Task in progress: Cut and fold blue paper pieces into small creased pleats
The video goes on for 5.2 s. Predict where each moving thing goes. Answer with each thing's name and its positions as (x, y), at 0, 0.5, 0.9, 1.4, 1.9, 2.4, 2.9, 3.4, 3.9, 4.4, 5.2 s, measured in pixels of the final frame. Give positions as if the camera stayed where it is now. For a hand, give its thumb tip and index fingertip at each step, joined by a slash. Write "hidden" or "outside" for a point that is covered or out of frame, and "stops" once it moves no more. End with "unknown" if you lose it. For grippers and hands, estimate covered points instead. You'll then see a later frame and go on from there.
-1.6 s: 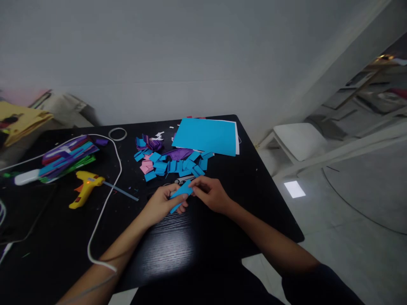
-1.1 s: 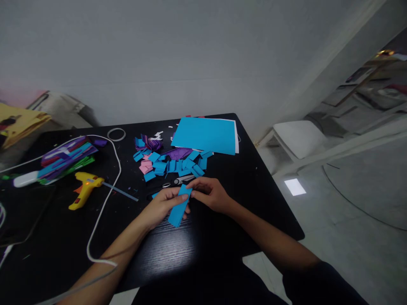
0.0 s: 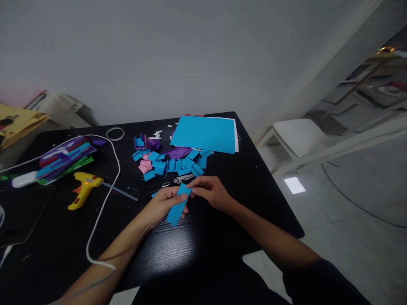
long blue paper strip: (179, 205) (180, 205) (180, 205) (179, 214) (181, 212) (186, 210) (189, 210) (188, 214) (185, 206) (185, 206) (189, 210)
left hand: (189, 195)/(189, 198) (192, 196)/(190, 200) (192, 196)/(190, 199) (187, 192)/(183, 199) (185, 192)/(183, 196) (184, 190)/(183, 196) (185, 191)/(184, 196) (186, 193)/(184, 197) (182, 186)/(179, 193) (183, 186)/(180, 194) (183, 192)/(181, 197)
right hand: (191, 191)/(187, 189) (190, 190)/(193, 194) (190, 189)/(192, 192) (189, 196)/(190, 198) (193, 194)/(194, 195) (186, 193)/(190, 195) (187, 194)/(189, 195) (185, 197)/(187, 198) (184, 208)/(184, 209) (183, 208)/(184, 209) (180, 204)/(193, 205)

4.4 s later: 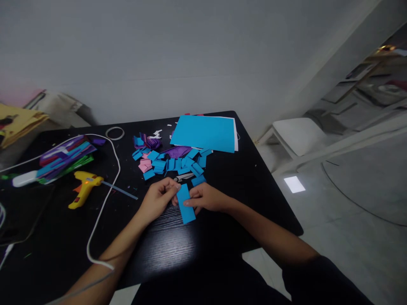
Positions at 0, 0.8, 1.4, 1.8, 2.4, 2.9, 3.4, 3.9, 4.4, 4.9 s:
long blue paper strip: (185, 204) (189, 208) (190, 208) (191, 207) (191, 197) (192, 192) (189, 193) (191, 198) (187, 197) (186, 197)
left hand: (182, 184)/(179, 192) (183, 191)/(181, 195) (179, 191)/(179, 196) (179, 191)/(177, 196) (185, 190)/(183, 199) (189, 196)/(184, 204) (189, 193)/(185, 200) (191, 196)/(185, 204) (188, 192)/(186, 194) (187, 191)/(185, 194)
right hand: (183, 206)/(184, 207) (180, 203)/(192, 204) (182, 199)/(200, 198) (182, 198)/(199, 199) (187, 183)/(190, 188) (192, 177)/(194, 179) (191, 179)/(191, 181) (187, 187)/(189, 188) (188, 184)/(189, 185) (188, 183)/(190, 184)

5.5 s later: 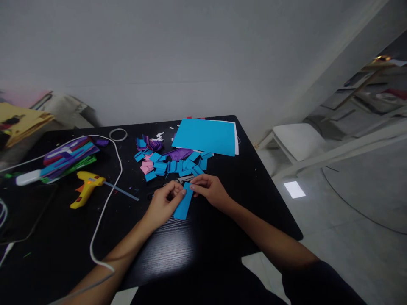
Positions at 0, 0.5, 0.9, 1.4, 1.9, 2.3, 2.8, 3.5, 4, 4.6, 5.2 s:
long blue paper strip: (184, 202) (184, 202) (188, 193) (189, 186) (187, 187) (186, 187) (186, 185) (185, 185) (185, 185) (188, 193) (188, 197)
left hand: (186, 191)/(184, 195) (188, 194)/(184, 197) (191, 197)/(182, 205) (193, 195)/(186, 204) (187, 199)/(180, 187) (181, 195)/(184, 191) (185, 191)/(184, 190) (186, 191)/(178, 184) (185, 190)/(177, 182) (182, 192)/(182, 186) (183, 191)/(186, 180)
right hand: (189, 188)/(191, 185) (188, 189)/(191, 185) (192, 182)/(196, 179) (196, 181)/(193, 177) (189, 192)/(186, 182) (191, 189)/(187, 174) (187, 192)/(190, 176) (187, 194)/(191, 186) (188, 192)/(191, 186) (191, 187)/(189, 175) (189, 192)/(187, 179)

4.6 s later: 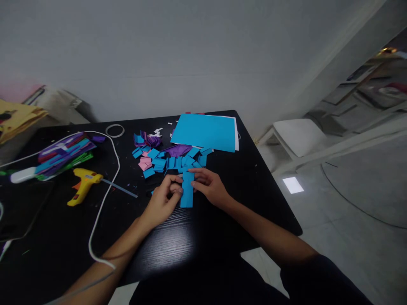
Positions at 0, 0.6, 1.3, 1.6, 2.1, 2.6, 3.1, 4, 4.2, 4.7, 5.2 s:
long blue paper strip: (187, 190) (187, 193) (189, 194) (188, 194) (189, 194) (180, 195) (184, 203) (183, 206) (184, 205) (183, 208) (189, 205)
left hand: (181, 189)/(181, 183) (182, 188)/(185, 177) (184, 188)/(186, 176) (184, 190)/(187, 175) (184, 185)/(185, 177) (187, 189)/(186, 181) (185, 188)/(185, 185) (184, 190)/(185, 186) (183, 192)/(185, 188) (184, 198)/(190, 196) (185, 202)/(185, 196)
right hand: (190, 184)/(188, 171) (188, 188)/(186, 176) (191, 186)/(186, 176) (189, 186)/(187, 176) (188, 184)/(187, 177) (187, 186)/(188, 183) (189, 188)/(185, 185) (187, 192)/(188, 189) (187, 191)/(189, 186) (188, 195)/(184, 189) (189, 193)/(186, 191)

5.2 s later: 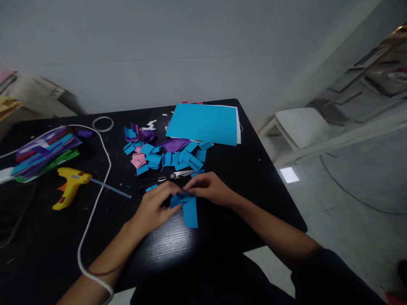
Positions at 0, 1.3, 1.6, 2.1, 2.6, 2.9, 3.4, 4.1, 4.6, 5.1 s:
left hand: (183, 202)/(183, 196) (180, 196)/(184, 187) (181, 197)/(184, 190) (180, 195)/(182, 191) (181, 197)/(184, 188) (180, 196)/(183, 191) (180, 195)/(182, 191) (179, 193)/(182, 192) (181, 194)/(181, 191) (180, 194)/(181, 195)

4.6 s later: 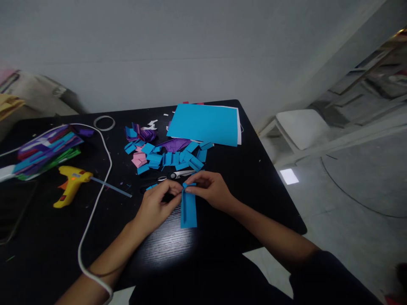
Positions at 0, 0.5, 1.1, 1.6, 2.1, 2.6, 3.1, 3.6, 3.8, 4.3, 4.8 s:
left hand: (181, 194)/(181, 191) (181, 194)/(181, 195) (180, 196)/(189, 188) (181, 195)/(187, 189) (181, 195)/(185, 188) (183, 197)/(186, 191) (184, 199)/(187, 193) (185, 199)/(188, 194) (185, 200)/(188, 195) (184, 198)/(185, 191) (183, 197)/(184, 190)
right hand: (185, 191)/(186, 185) (185, 191)/(187, 186) (186, 191)/(189, 186) (185, 191)/(190, 184) (184, 191)/(189, 185) (186, 195)/(188, 186) (189, 196)/(188, 190) (189, 199)/(186, 189) (189, 200)/(186, 192) (190, 192)/(187, 184) (192, 190)/(187, 187)

